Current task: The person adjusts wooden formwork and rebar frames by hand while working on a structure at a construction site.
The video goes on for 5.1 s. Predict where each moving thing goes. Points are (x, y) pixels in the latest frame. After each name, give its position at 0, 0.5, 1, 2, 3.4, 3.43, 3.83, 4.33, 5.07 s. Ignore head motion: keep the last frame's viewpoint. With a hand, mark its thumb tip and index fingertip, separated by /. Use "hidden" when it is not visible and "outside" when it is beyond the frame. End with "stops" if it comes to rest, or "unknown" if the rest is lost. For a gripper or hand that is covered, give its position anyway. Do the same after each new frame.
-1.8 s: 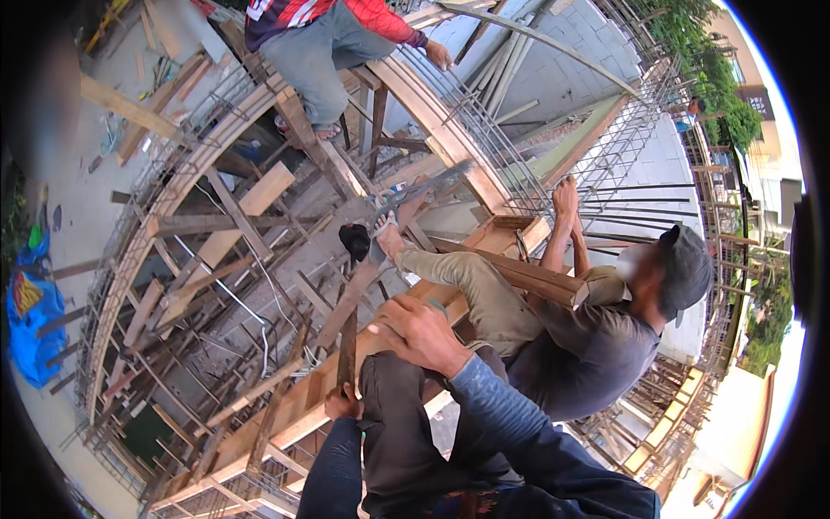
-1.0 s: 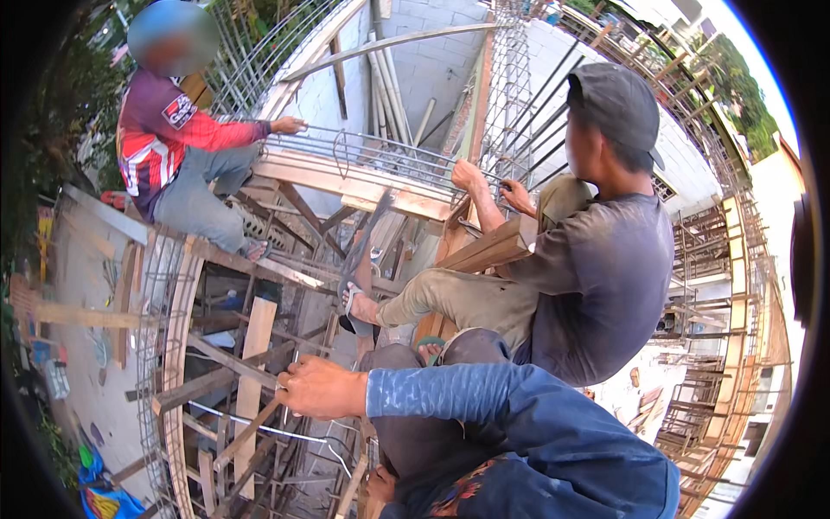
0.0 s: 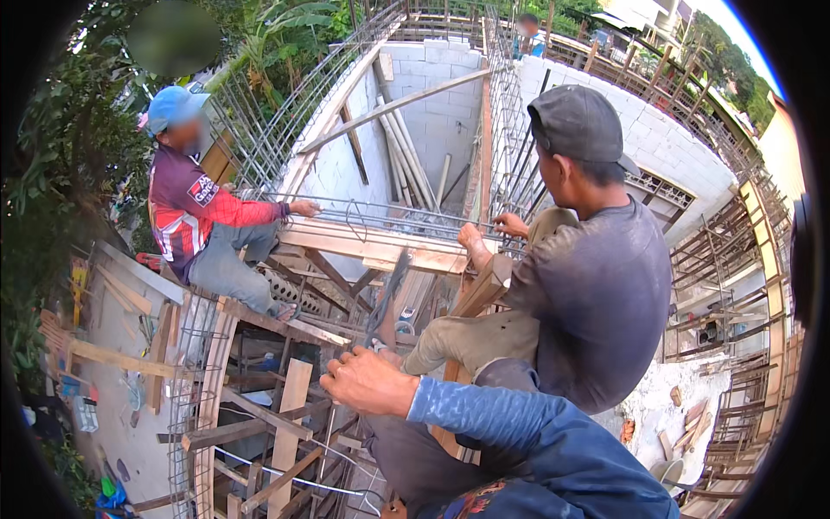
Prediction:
right hand: (345, 388)/(342, 380) (341, 396)/(338, 382) (338, 392)/(337, 384) (334, 401)/(332, 394) (304, 395)/(301, 378) (302, 396)/(298, 374) outside unknown

